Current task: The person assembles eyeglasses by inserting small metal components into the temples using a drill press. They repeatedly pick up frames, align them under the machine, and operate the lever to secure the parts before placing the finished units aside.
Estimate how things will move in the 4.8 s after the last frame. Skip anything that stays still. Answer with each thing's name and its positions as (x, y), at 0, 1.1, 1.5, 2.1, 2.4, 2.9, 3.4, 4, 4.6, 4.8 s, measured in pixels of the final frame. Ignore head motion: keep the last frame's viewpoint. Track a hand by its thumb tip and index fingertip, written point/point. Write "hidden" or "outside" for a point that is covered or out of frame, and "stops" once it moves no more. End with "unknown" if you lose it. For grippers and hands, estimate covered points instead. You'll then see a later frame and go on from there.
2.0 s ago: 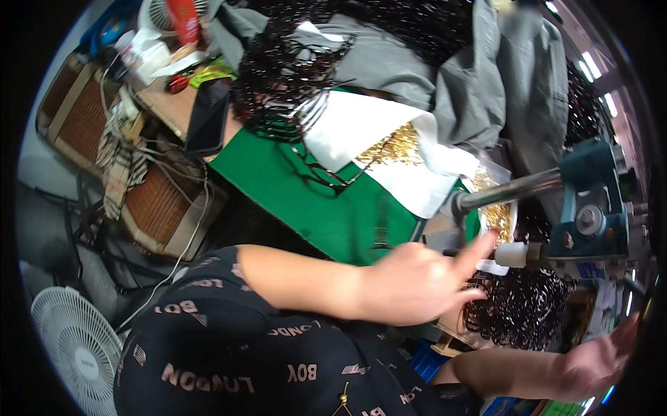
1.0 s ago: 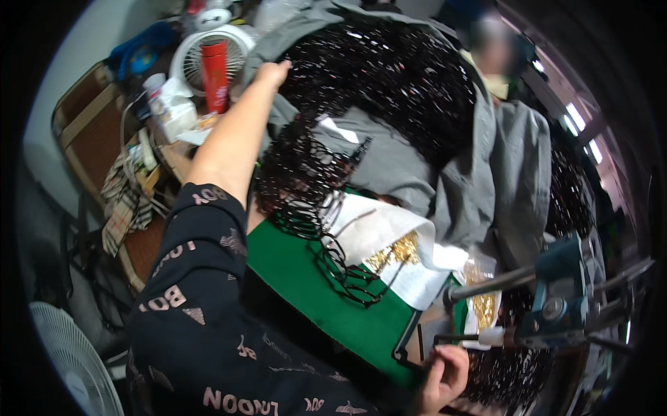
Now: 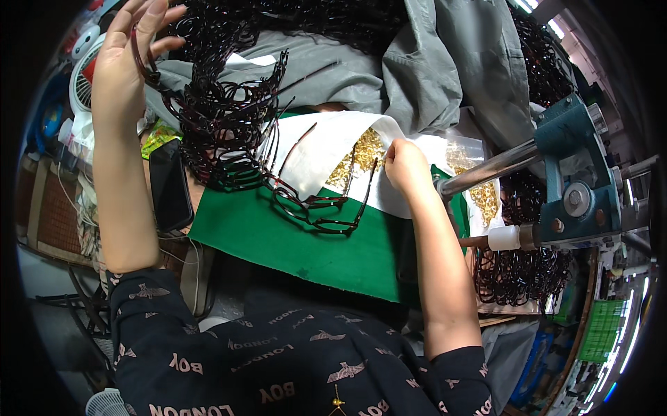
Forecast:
dark tortoiseshell eyeglass frame: (149, 68) (430, 233) (435, 240) (452, 247) (486, 247) (530, 240) (535, 248) (388, 214) (422, 195) (456, 240)
metal press lever: (638, 241) (638, 241) (638, 241) (638, 241) (638, 241) (638, 241) (626, 259) (638, 242) stops
white wrapper of gold parts: (344, 159) (344, 159) (344, 159) (344, 159) (344, 159) (344, 159) (344, 159) (372, 158) (357, 160) (357, 160)
tiny gold metal fitting: hidden (437, 257) (436, 264) (442, 274) hidden hidden hidden hidden hidden hidden
left hand: (147, 8)/outside (429, 261)/(445, 223) (428, 268)/(443, 229) (448, 284)/(465, 246) (476, 264)/(484, 226) (529, 258)/(527, 210) (519, 252)/(521, 213) (371, 157)/(361, 119) (416, 217)/(429, 196) (445, 272)/(465, 224)
right hand: (391, 157)/(393, 155) (441, 258)/(446, 252) (435, 273)/(443, 260) (443, 274)/(460, 253) (465, 282)/(459, 273) (630, 298)/(645, 265) unknown

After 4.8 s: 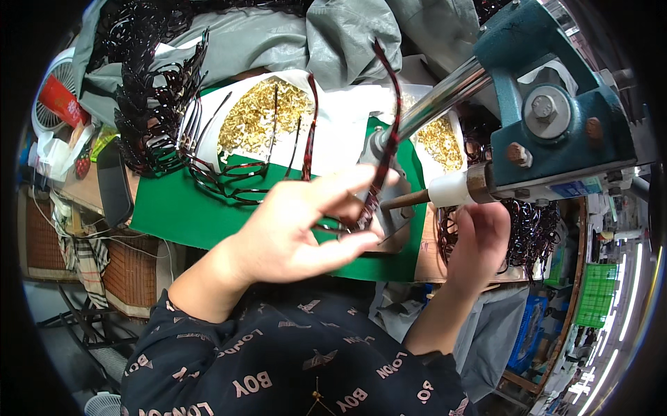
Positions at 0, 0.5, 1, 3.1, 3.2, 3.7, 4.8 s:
dark tortoiseshell eyeglass frame: (349, 192) (347, 211) (356, 219) (246, 176) stops
left hand: (365, 239)/(385, 173) (367, 252)/(386, 201) (371, 263)/(394, 201) (191, 70)/(187, 55) (157, 46)/(152, 33) (130, 14)/(135, 6) (166, 229)/(196, 82)
right hand: (460, 218)/(476, 206) (380, 253)/(412, 230) (380, 247)/(386, 240) (420, 249)/(429, 232) (412, 250)/(420, 233) (326, 191)/(326, 178) (330, 146)/(332, 139)

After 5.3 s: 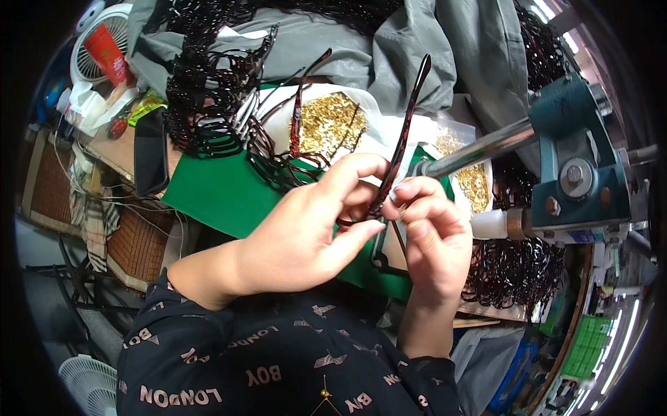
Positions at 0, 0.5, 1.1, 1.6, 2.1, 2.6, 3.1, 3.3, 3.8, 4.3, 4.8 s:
dark tortoiseshell eyeglass frame: (344, 179) (364, 187) (379, 206) (403, 218) (446, 223) (482, 211) (475, 207) (370, 193) (315, 175) (310, 163) (295, 185)
tiny gold metal fitting: hidden (430, 228) (427, 248) (424, 264) (459, 249) hidden hidden hidden hidden hidden hidden
left hand: (368, 232)/(382, 167) (399, 241)/(429, 183) (407, 264)/(441, 200) (432, 277)/(455, 222) (461, 260)/(478, 205) (507, 250)/(517, 202) (495, 232)/(499, 196) (382, 160)/(402, 137) (307, 171)/(326, 130) (301, 135)/(332, 118) (333, 193)/(346, 85)
right hand: (399, 220)/(399, 207) (418, 246)/(428, 234) (422, 247)/(445, 202) (440, 249)/(411, 210) (457, 269)/(447, 253) (601, 285)/(611, 265) unknown

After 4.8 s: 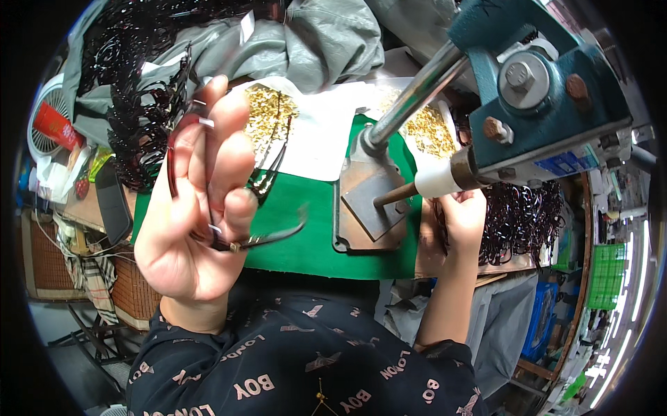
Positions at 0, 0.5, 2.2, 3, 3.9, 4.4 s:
dark tortoiseshell eyeglass frame: (214, 198) (318, 221) (386, 201) (253, 167) (240, 183) (240, 183)
left hand: (189, 206)/(208, 87) (335, 242)/(337, 158) (466, 209)/(450, 172) (271, 195)/(257, 177) (84, 60)/(91, 54) (68, 65)/(77, 52)
right hand: (436, 182)/(439, 177) (442, 225)/(449, 216) unknown

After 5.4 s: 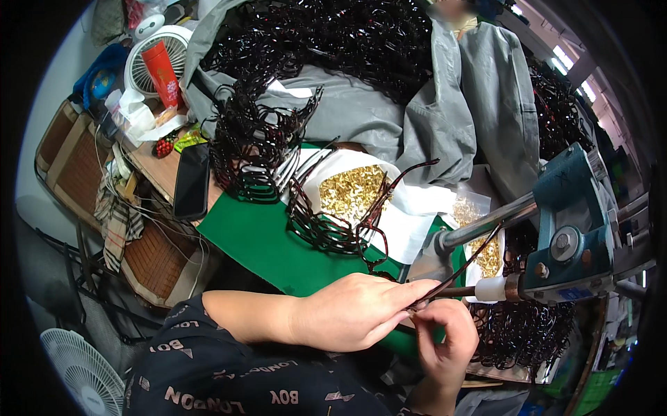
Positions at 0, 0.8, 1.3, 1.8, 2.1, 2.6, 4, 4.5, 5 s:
dark tortoiseshell eyeglass frame: (412, 265) (429, 301) (483, 283) (490, 275) (491, 274) (348, 224) (432, 279) (418, 297) (439, 310)
metal press lever: (632, 293) (632, 293) (632, 293) (623, 314) (625, 312) (641, 276) stops
tiny gold metal fitting: hidden hidden hidden hidden hidden hidden (491, 331) (450, 321) (463, 324)
left hand: (400, 318)/(434, 277) (413, 362)/(454, 323) (487, 323)/(499, 269) (504, 303)/(512, 269) (493, 304)/(505, 271) (326, 187)/(340, 168) (453, 332)/(461, 242) (431, 331)/(468, 275) (441, 346)/(475, 283)
right hand: (415, 319)/(423, 313) (410, 356)/(430, 312) (486, 318)/(480, 307) unknown

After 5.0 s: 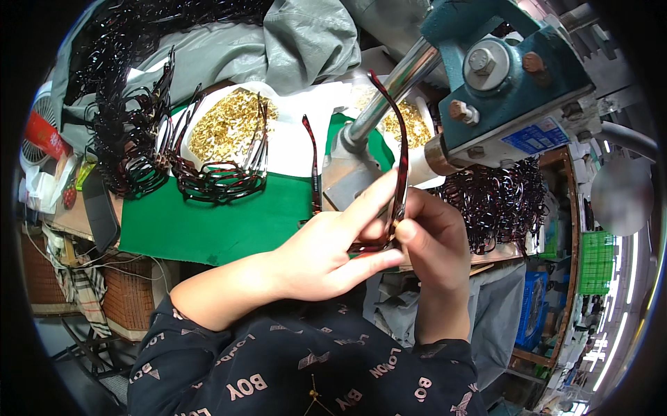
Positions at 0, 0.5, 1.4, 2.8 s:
dark tortoiseshell eyeglass frame: (360, 218) (382, 175) (228, 192) hidden
left hand: (384, 260)/(393, 171) (446, 198)/(422, 142) (255, 199)/(250, 173) (86, 126)/(86, 105)

